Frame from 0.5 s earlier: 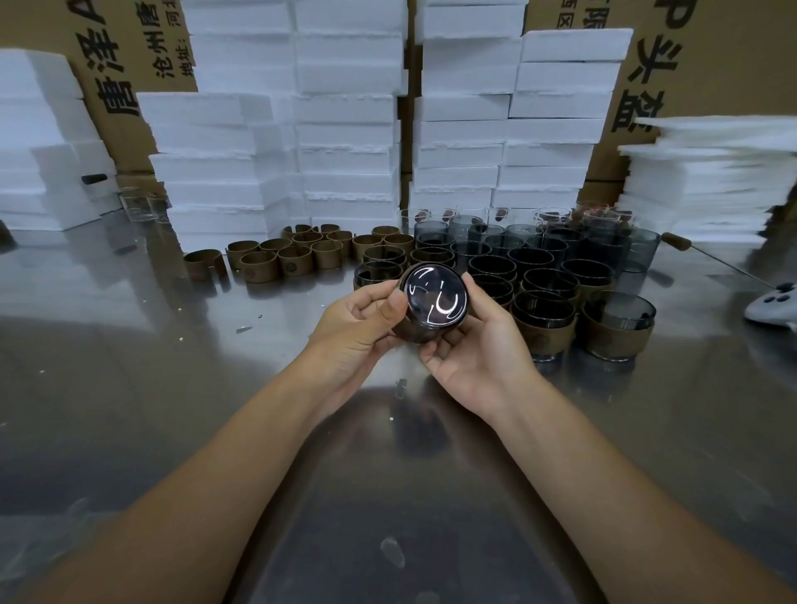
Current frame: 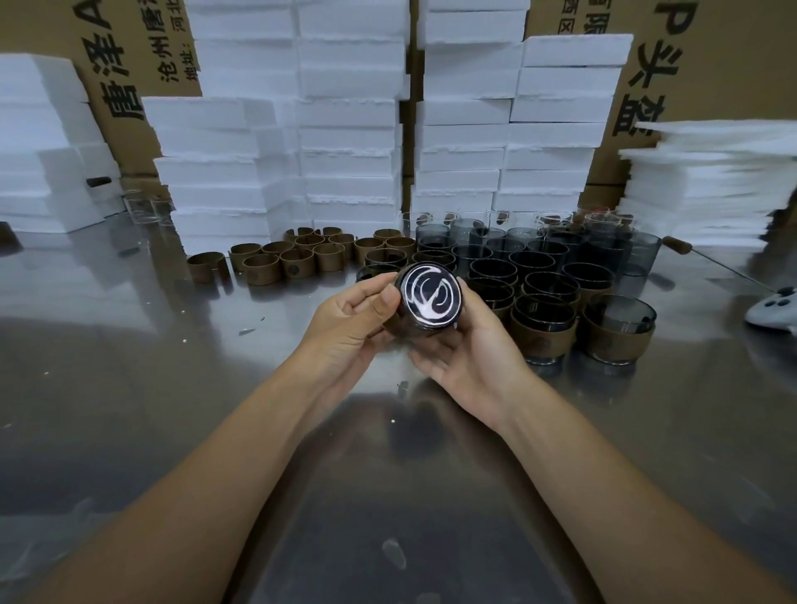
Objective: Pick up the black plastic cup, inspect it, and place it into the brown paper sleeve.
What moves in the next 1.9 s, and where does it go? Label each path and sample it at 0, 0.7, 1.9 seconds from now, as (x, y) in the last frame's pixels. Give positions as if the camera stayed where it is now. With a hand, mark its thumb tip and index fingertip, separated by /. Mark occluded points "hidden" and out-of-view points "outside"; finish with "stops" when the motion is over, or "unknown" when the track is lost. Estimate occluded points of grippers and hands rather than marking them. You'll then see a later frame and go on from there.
dark translucent cup with brown sleeve: (426, 301) (420, 288) (432, 326)
left hand: (408, 294)/(410, 277) (395, 281)/(421, 287) (400, 321)/(399, 297)
right hand: (444, 280)/(415, 292) (437, 286)/(446, 247) (416, 321)/(458, 275)

